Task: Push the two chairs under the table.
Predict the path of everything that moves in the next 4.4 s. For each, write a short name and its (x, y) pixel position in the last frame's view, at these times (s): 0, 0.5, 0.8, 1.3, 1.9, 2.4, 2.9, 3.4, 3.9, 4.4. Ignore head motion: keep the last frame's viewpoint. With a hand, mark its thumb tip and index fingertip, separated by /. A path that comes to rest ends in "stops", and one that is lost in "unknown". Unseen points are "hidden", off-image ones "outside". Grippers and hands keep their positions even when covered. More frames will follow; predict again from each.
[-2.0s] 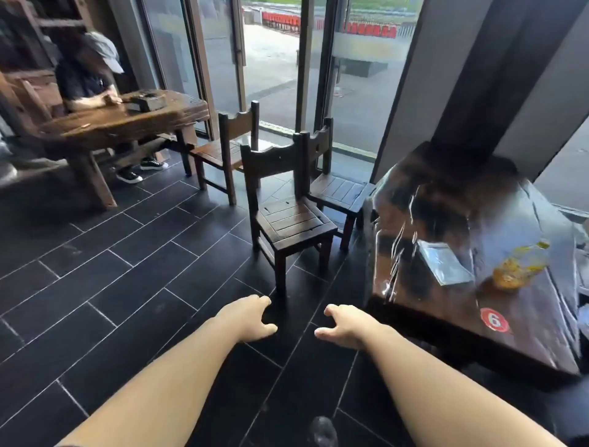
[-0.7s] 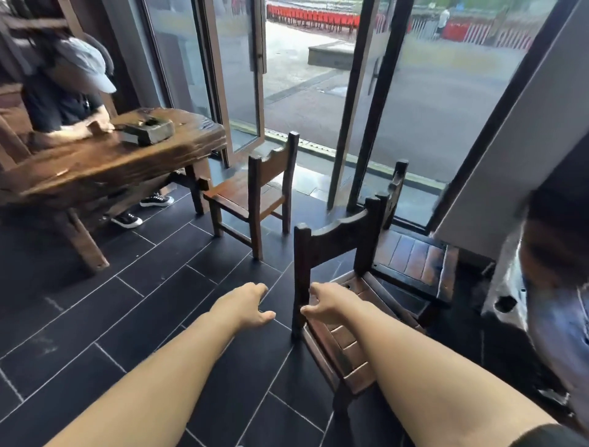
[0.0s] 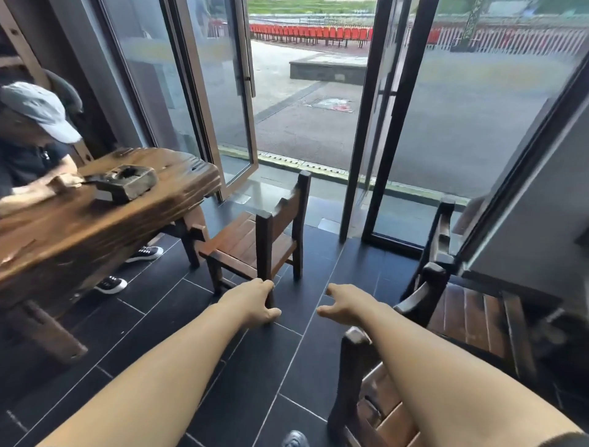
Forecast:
wooden chair with slatted seat: (382, 392) (382, 392) (382, 392) (382, 392) (382, 392) (382, 392) (382, 392) (410, 424) (407, 424) (418, 428)
left hand: (280, 311)/(270, 293) (308, 240)/(304, 229) (319, 214)/(319, 206) (355, 197)/(359, 192) (428, 220)/(438, 218) (439, 254)/(459, 261) (405, 277)/(422, 290) (393, 297)/(419, 312) (403, 304)/(421, 307) (406, 309)/(423, 306)
right hand: (317, 308)/(327, 293) (333, 248)/(345, 247) (338, 223)/(350, 227) (369, 210)/(380, 217) (447, 234)/(462, 245) (443, 275)/(456, 295) (397, 295)/(398, 318) (387, 308)/(380, 331) (392, 313)/(385, 335) (401, 320)/(395, 347)

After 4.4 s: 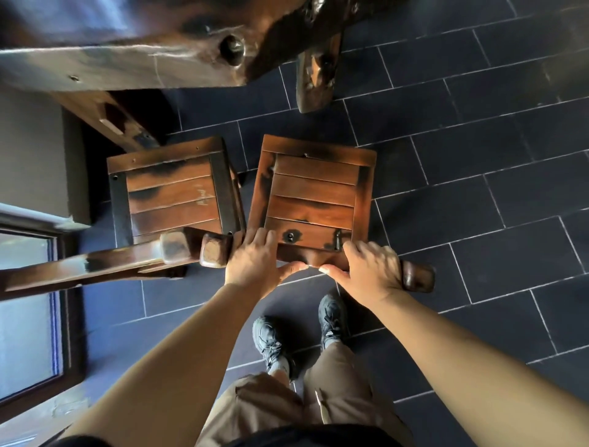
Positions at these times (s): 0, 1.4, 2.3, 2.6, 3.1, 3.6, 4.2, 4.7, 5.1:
wooden chair with slatted seat: (311, 214) (296, 192) (296, 191) (294, 190) (292, 175) (288, 150) (286, 129) (287, 117) (288, 117)
left hand: (303, 264)/(272, 246) (311, 226)/(279, 225) (320, 228)/(283, 207) (321, 228)/(286, 213) (317, 199)/(277, 199) (308, 159)/(270, 163) (303, 126)/(267, 134) (302, 111)/(266, 119) (301, 111)/(265, 118)
right hand: (324, 264)/(352, 255) (327, 218)/(343, 204) (325, 222)/(348, 203) (327, 226)/(349, 205) (322, 197)/(344, 179) (313, 155)/(340, 147) (305, 122)/(333, 118) (303, 108)/(332, 105) (303, 107)/(328, 105)

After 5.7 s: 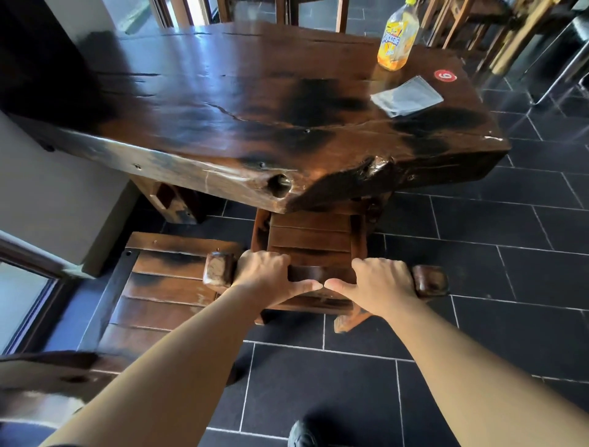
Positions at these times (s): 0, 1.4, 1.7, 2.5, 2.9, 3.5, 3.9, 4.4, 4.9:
wooden chair with slatted seat: (313, 258) (313, 264) (313, 262) (306, 271) stops
wooden chair with dark-edged seat: (152, 309) (152, 309) (152, 309) (152, 309) (152, 309) (151, 317) (159, 317) (164, 305) (171, 290)
left hand: (321, 285)/(284, 269) (319, 291)/(283, 279) (309, 292)/(290, 277) (119, 401)/(121, 353) outside outside outside outside (26, 348)/(24, 329)
right hand: (328, 284)/(357, 273) (329, 289)/(364, 285) (328, 287)/(359, 288) (212, 371)/(240, 328) outside/(50, 407) outside/(19, 388) outside/(70, 399) (14, 389)/(90, 368) (42, 351)/(111, 338)

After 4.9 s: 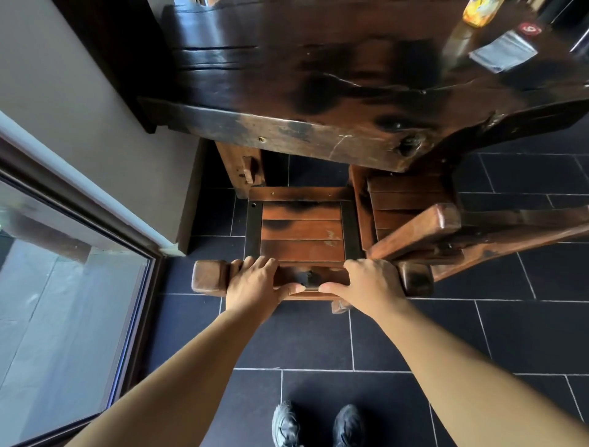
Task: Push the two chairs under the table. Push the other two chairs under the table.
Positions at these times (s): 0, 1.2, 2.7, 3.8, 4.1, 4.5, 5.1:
wooden chair with dark-edged seat: (302, 251) (300, 222) (298, 204) (298, 204) (298, 204) hidden hidden
left hand: (300, 285)/(275, 275) (301, 233)/(277, 227) (316, 300)/(307, 263) outside outside outside outside
right hand: (319, 285)/(351, 275) (316, 233)/(344, 225) (383, 293)/(393, 268) outside outside outside outside

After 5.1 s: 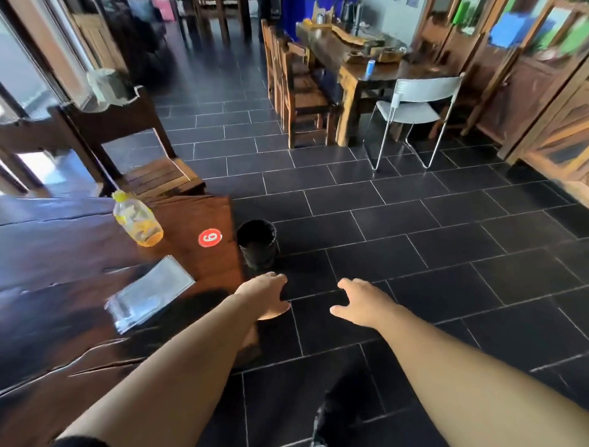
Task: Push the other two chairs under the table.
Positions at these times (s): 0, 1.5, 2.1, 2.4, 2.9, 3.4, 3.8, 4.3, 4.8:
left hand: (288, 302)/(283, 279) (266, 115)/(256, 114) (236, 99)/(227, 100) (209, 88)/(201, 90) (175, 81)/(167, 85) (138, 71)/(129, 76) (103, 84)/(95, 92) (100, 93)/(96, 102) (108, 95)/(113, 103)
right hand: (333, 305)/(340, 284) (284, 104)/(281, 103) (247, 89)/(243, 89) (221, 80)/(217, 80) (185, 74)/(182, 74) (142, 64)/(135, 66) (106, 76)/(97, 79) (87, 89)/(78, 98) (96, 97)/(95, 106)

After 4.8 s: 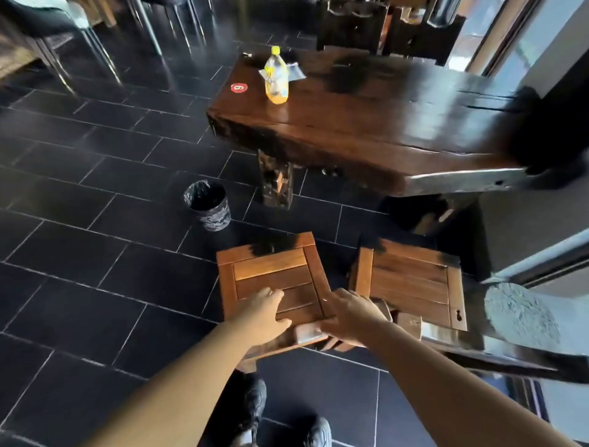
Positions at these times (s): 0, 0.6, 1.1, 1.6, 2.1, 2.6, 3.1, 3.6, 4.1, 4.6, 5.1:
wooden chair with one pale slat: (276, 295) (278, 306) (278, 304) (289, 297) (298, 287) (301, 278) (305, 253) (308, 241) (310, 233) (308, 223) (308, 222)
left hand: (291, 318)/(284, 289) (284, 347)/(254, 348) (284, 346)/(253, 349) (282, 334)/(254, 328) (285, 309)/(258, 303) (289, 293)/(262, 290) (296, 256)/(275, 246) (299, 241)/(279, 232) (300, 229)/(279, 222) (302, 214)/(282, 209) (301, 214)/(280, 210)
right hand: (319, 324)/(323, 294) (305, 341)/(323, 313) (304, 342)/(322, 311) (305, 334)/(328, 321) (305, 317)/(329, 311) (305, 303)/(330, 297) (310, 260)/(333, 257) (313, 244)/(332, 239) (311, 233)/(332, 228) (313, 217)/(334, 217) (313, 217)/(332, 218)

